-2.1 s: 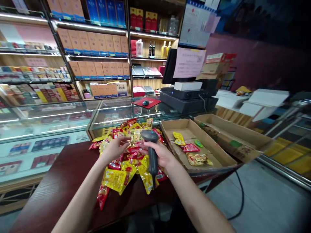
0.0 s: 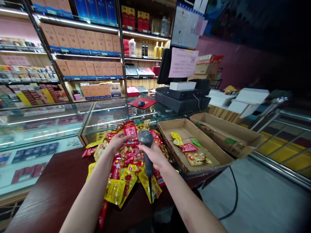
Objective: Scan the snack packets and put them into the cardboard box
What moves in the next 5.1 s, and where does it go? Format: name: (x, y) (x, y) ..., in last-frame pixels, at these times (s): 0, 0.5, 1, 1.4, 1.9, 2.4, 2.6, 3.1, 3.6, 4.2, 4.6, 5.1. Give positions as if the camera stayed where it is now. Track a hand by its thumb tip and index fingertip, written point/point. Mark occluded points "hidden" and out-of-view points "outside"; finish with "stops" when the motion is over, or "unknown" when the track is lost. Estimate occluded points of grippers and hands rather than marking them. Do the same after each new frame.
dark gray barcode scanner: (147, 150) (144, 163) (144, 164) (145, 162) (143, 163) (142, 164) (142, 164) (147, 154) (167, 138) (205, 140) (155, 144) (137, 147)
red snack packet: (131, 133) (134, 131) (133, 132) (133, 132) (132, 132) (133, 135) (134, 134) (134, 133) (153, 127) (180, 149) stops
left hand: (133, 136)/(129, 135) (134, 132)/(132, 132) (135, 132)/(131, 134) (135, 131)/(132, 132) (133, 133)/(129, 135) (134, 133)/(130, 135) (134, 133)/(130, 135) (134, 133)/(131, 135) (159, 130)/(156, 131) (187, 133)/(184, 131) (138, 134)/(137, 131) unknown
right hand: (138, 145)/(140, 145) (135, 159)/(137, 166) (134, 161)/(136, 166) (135, 159)/(137, 164) (132, 160)/(135, 166) (131, 161)/(135, 166) (132, 160)/(135, 167) (139, 150)/(139, 149) (160, 133)/(159, 131) (198, 132)/(198, 131) (148, 138)/(147, 136) (129, 141)/(129, 140)

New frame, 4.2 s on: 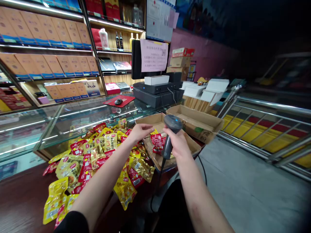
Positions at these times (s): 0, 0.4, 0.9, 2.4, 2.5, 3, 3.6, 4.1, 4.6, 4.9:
dark gray barcode scanner: (171, 135) (122, 147) (106, 152) (116, 145) (116, 146) (113, 172) (112, 179) (111, 179) (120, 151) (142, 141)
gold snack packet: (110, 142) (110, 142) hidden (110, 143) (110, 141) (108, 142) (109, 143) (108, 144) (112, 144) (132, 143)
left hand: (156, 130)/(154, 127) (104, 139)/(106, 135) unknown
right hand: (163, 128)/(165, 126) (113, 142)/(115, 139) (96, 148)/(98, 146) (108, 144)/(107, 139) (108, 144)/(108, 139) (100, 171)/(106, 173) (98, 178)/(104, 185) (97, 179)/(102, 185) (111, 148)/(112, 143) (134, 136)/(134, 134)

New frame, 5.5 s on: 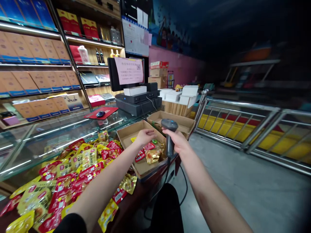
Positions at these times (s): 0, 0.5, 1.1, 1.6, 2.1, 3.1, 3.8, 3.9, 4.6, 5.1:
dark gray barcode scanner: (170, 135) (118, 152) (93, 159) (87, 156) (90, 163) (84, 210) outside outside (102, 165) (139, 135)
pale gold snack packet: (89, 157) (89, 157) (89, 157) (81, 153) (78, 172) (79, 172) (83, 169) (82, 169) (85, 169) (125, 139)
left hand: (160, 136)/(156, 131) (108, 149)/(108, 144) (78, 163)/(79, 157) (81, 157)/(78, 150) (70, 172)/(75, 164) (67, 176)/(68, 172) (69, 173)/(73, 168) (69, 172)/(73, 168) (73, 172)/(75, 168) (117, 136)/(117, 134)
right hand: (161, 131)/(161, 128) (109, 149)/(110, 147) (84, 158)/(86, 155) (77, 156)/(77, 153) (79, 164)/(80, 159) (64, 214)/(73, 205) outside outside (93, 165)/(93, 161) (133, 133)/(134, 132)

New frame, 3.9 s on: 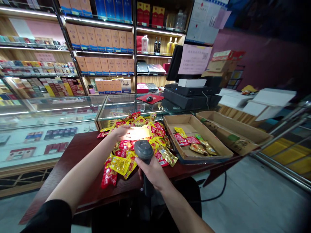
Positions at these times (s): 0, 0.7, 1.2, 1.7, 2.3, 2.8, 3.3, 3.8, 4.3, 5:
dark gray barcode scanner: (145, 163) (159, 134) (194, 124) (189, 123) (146, 135) (143, 138) (148, 135) (155, 135) (147, 154) (144, 153)
pale gold snack packet: (140, 133) (142, 133) (174, 124) (178, 133) stops
yellow snack packet: (120, 165) (120, 165) (120, 165) (120, 165) (120, 165) (124, 163) (133, 145) (140, 129) stops
left hand: (137, 130)/(137, 129) (140, 130)/(139, 129) (172, 118)/(171, 116) (169, 119)/(168, 117) (136, 140)/(138, 136) (121, 169)/(128, 156) unknown
right hand: (135, 157)/(138, 164) (154, 131)/(153, 129) (187, 120)/(189, 120) (184, 119)/(183, 117) (140, 131)/(140, 130) (137, 134)/(137, 133) (143, 132)/(143, 130) (147, 132)/(147, 130) (139, 150)/(141, 154) (136, 150)/(138, 154)

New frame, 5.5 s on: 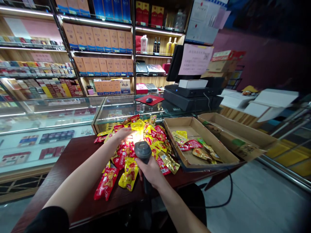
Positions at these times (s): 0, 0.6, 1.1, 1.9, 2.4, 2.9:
dark gray barcode scanner: (145, 162) (170, 134) (212, 129) (178, 138) (146, 166) (153, 171)
yellow snack packet: (138, 131) (155, 131) (194, 126) (196, 138) stops
yellow snack packet: (129, 174) (129, 174) (129, 174) (129, 174) (131, 170) (128, 168)
left hand: (138, 133)/(136, 131) (157, 130)/(155, 129) (199, 124)/(196, 124) (163, 132)/(161, 127) (134, 176)/(130, 162) (127, 171)/(129, 166)
right hand: (136, 159)/(137, 164) (163, 130)/(164, 128) (204, 122)/(205, 124) (172, 133)/(170, 130) (138, 163)/(137, 160) (146, 168)/(144, 160)

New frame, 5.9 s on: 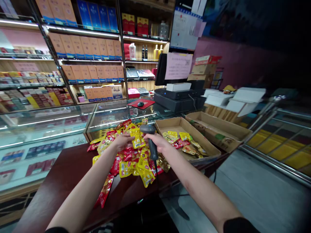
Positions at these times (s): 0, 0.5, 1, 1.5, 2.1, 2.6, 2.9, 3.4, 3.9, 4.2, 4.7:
dark gray barcode scanner: (151, 139) (189, 127) (192, 122) (154, 140) (147, 149) (150, 143) (147, 142) (148, 143) (150, 137) (154, 143) (148, 157)
yellow snack packet: (137, 137) (171, 125) (174, 130) stops
red snack packet: hidden hidden hidden (132, 147) (132, 147) (129, 141) (135, 143) (134, 143) (135, 138) (135, 132) (137, 132)
left hand: (137, 137)/(134, 137) (169, 121)/(173, 120) (170, 119)/(171, 119) (131, 135)/(132, 133) (132, 160)/(135, 148) (124, 140)/(128, 146) (133, 142)/(132, 148) (134, 141)/(132, 141) (135, 135)/(133, 134) (135, 129)/(132, 128) (138, 131)/(135, 129)
right hand: (144, 137)/(143, 135) (180, 121)/(179, 120) (186, 119)/(186, 119) (147, 138)/(145, 135) (140, 149)/(139, 146) (144, 142)/(143, 138) (140, 142)/(141, 139) (143, 141)/(139, 137) (145, 135)/(141, 131) (146, 142)/(145, 138) (138, 157)/(143, 156)

